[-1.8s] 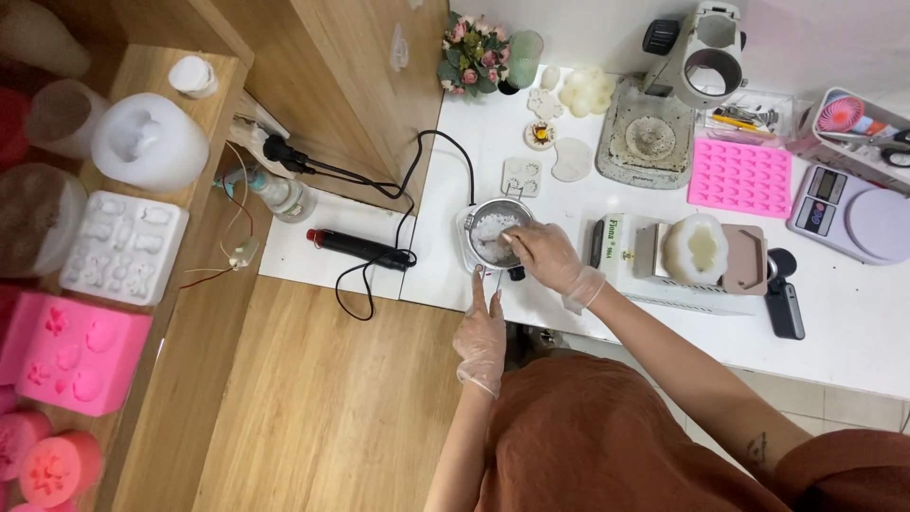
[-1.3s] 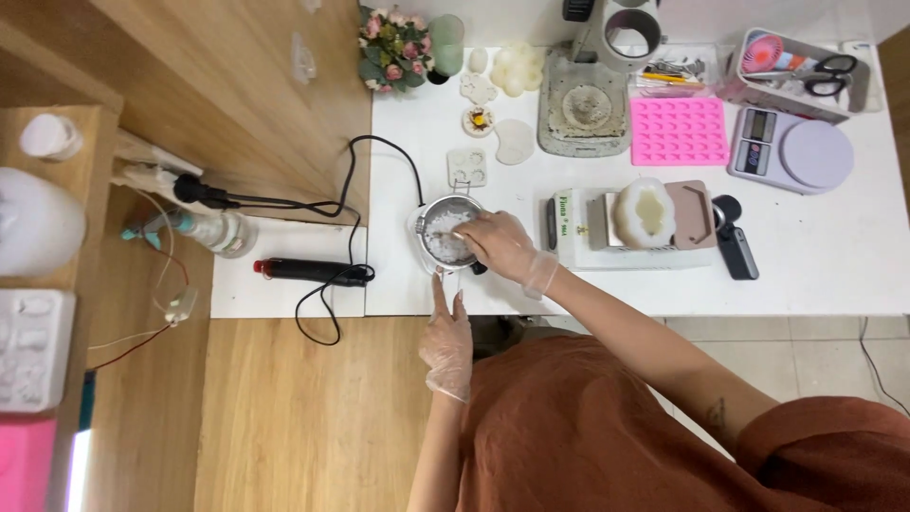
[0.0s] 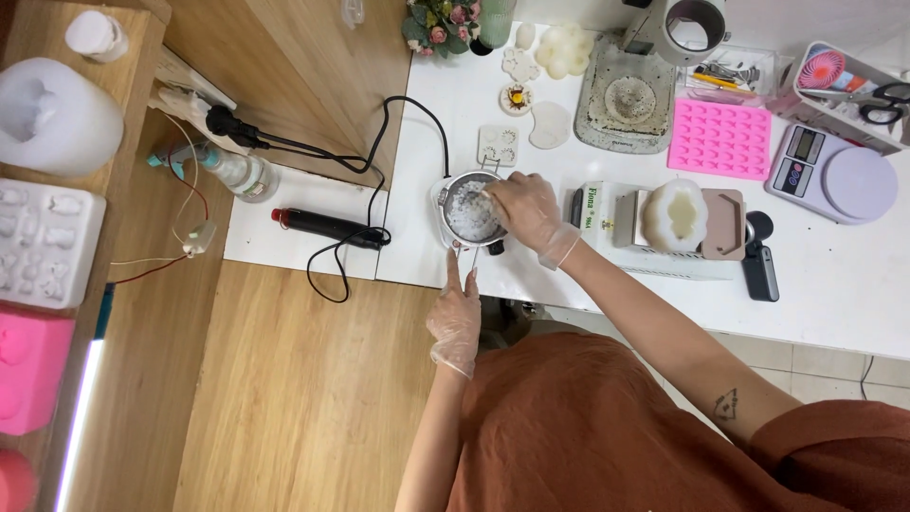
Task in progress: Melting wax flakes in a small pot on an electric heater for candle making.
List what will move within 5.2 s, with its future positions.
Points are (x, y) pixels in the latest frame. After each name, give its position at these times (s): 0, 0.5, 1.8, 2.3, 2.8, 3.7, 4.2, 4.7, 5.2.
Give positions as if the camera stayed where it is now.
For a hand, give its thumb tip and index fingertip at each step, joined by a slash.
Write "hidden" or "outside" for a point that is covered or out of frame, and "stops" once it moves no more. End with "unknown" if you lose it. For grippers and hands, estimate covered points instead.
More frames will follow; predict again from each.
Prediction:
right hand: (486, 201)/(488, 198) (491, 203)/(496, 202) (487, 184)/(489, 189) (482, 183)/(487, 189) (484, 189)/(485, 191) (482, 182)/(489, 193) (479, 185)/(482, 194) (474, 192)/(479, 196) (488, 195)/(496, 196)

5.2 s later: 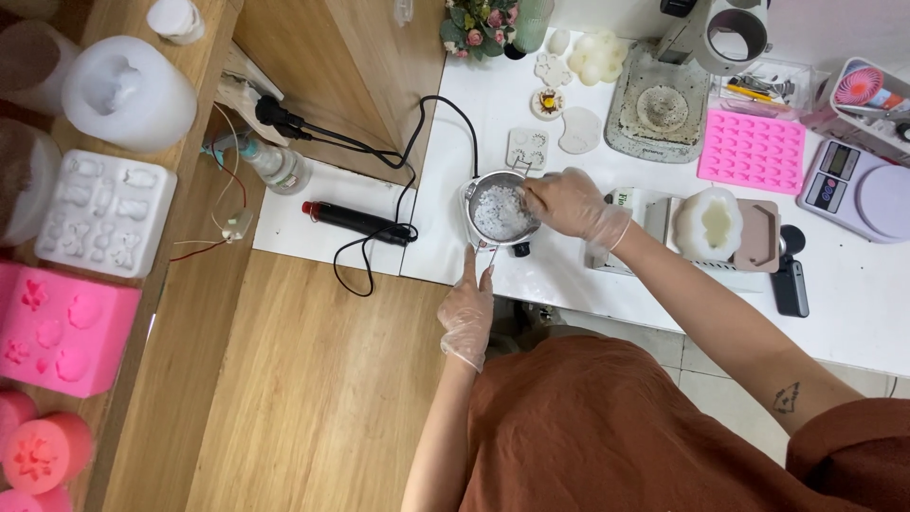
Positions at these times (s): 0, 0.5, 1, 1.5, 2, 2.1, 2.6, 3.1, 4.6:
small yellow-handled stirring spoon: (522, 195) (507, 185) (493, 198) (498, 216) (517, 216) (506, 215) (508, 217) (512, 215) (530, 191)
right hand: (522, 195)/(529, 197) (510, 189)/(511, 185) (494, 201)/(495, 199) (502, 215)/(505, 216) (520, 209)/(523, 211) (510, 214)/(510, 216) (514, 215)/(513, 211) (515, 207)/(519, 212) (531, 190)/(531, 193)

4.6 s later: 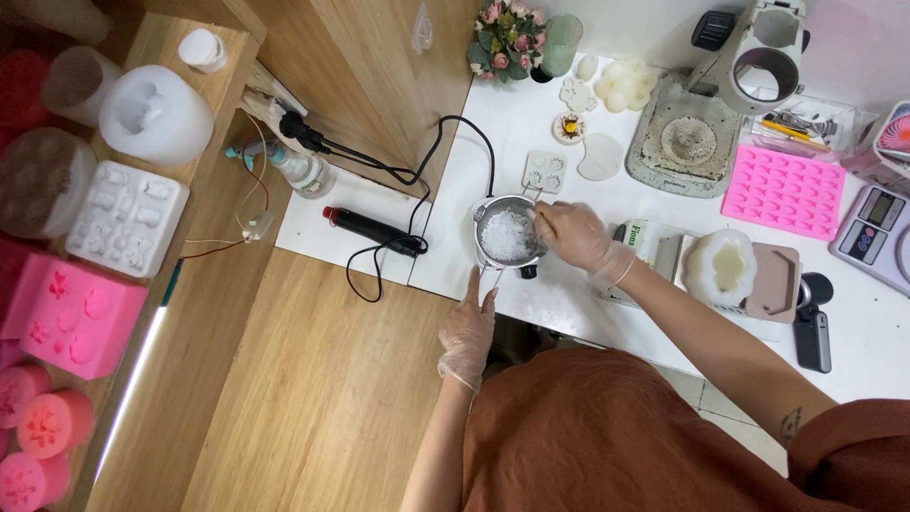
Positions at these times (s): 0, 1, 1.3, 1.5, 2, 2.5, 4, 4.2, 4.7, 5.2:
small yellow-handled stirring spoon: (532, 216) (518, 216) (503, 217) (522, 200) (523, 221) (515, 217) (517, 217) (517, 226) (514, 217) (532, 211)
right hand: (532, 216)/(533, 218) (515, 219)/(519, 217) (506, 206)/(502, 209) (521, 199)/(523, 199) (524, 211)/(522, 225) (520, 209)/(519, 216) (517, 215)/(522, 222) (515, 216)/(521, 223) (515, 218)/(521, 217) (532, 211)/(535, 215)

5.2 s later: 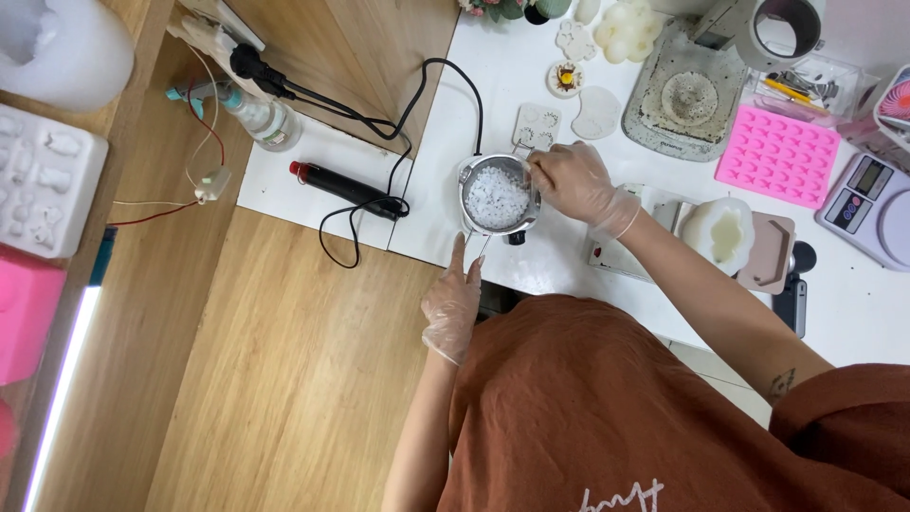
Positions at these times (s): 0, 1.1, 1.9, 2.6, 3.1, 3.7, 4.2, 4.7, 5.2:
small yellow-handled stirring spoon: (526, 171) (508, 174) (514, 197) (515, 166) (517, 187) (524, 184) (522, 183) (532, 179) (518, 181)
left hand: (479, 261)/(455, 234) (479, 262)/(455, 233) (480, 262)/(455, 233) (478, 258)/(456, 231) (477, 257)/(454, 230) (483, 263)/(454, 240) (487, 268)/(454, 249) (479, 274)/(447, 253) (688, 302)/(637, 224)
right hand: (525, 170)/(528, 175) (517, 175)/(513, 179) (515, 191)/(515, 192) (511, 171)/(514, 171) (526, 178)/(528, 183) (526, 180)/(528, 182) (531, 179)/(528, 182) (563, 175)/(569, 151) (671, 94)/(618, 85)

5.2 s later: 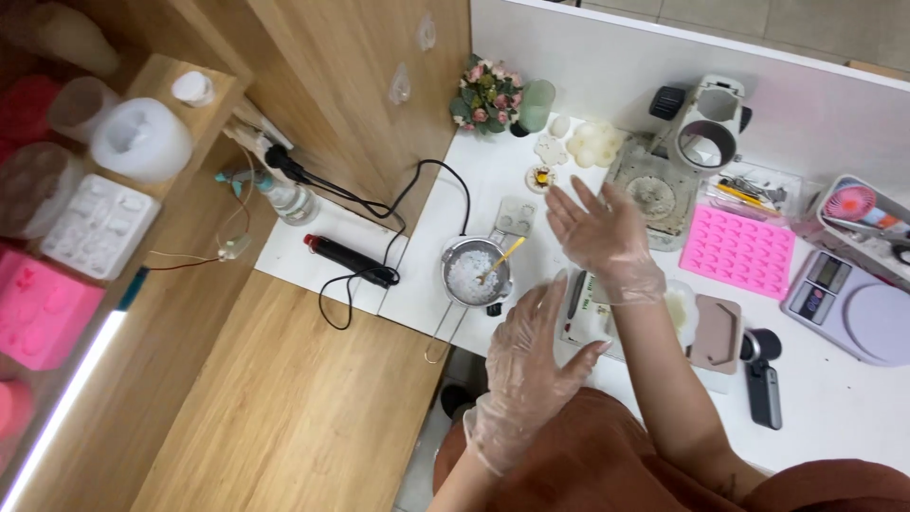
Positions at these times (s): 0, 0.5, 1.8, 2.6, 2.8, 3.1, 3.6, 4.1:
clear disposable glove: hidden hidden (536, 347) (613, 295) (604, 289) (584, 254) (555, 289) (559, 304)
left hand: (606, 343)/(559, 274) (592, 297)/(590, 284) (528, 310)/(528, 331) (601, 254)/(591, 271) (608, 236)/(592, 251) (585, 180)/(570, 192) (578, 239)/(566, 235) (577, 243)/(578, 238)
right hand: (610, 183)/(571, 176) (597, 213)/(569, 200) (521, 318)/(511, 319) (593, 275)/(578, 247) (604, 274)/(583, 243) (623, 318)/(590, 290) (577, 349)/(561, 332) (575, 362)/(555, 343)

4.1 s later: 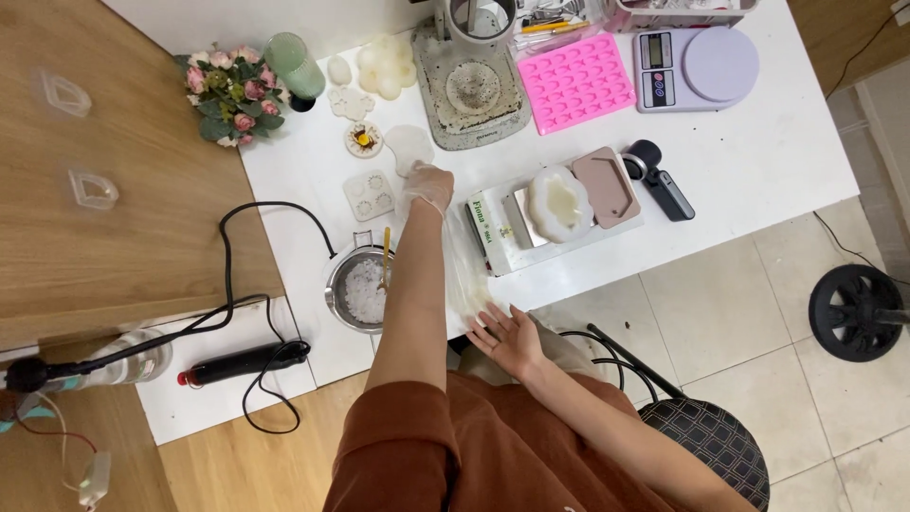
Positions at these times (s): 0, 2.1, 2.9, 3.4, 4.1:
clear disposable glove: (465, 267) (430, 278) stops
clear disposable glove: hidden (691, 274) (432, 294) (423, 296) (423, 295)
left hand: (439, 193)/(437, 186) (693, 405)/(675, 340) (437, 347)/(438, 325) (426, 359)/(431, 344) (437, 359)/(444, 348)
right hand: (512, 308)/(486, 303) (729, 132)/(716, 153) (401, 222)/(414, 219) (396, 233)/(400, 229) (397, 247)/(404, 224)

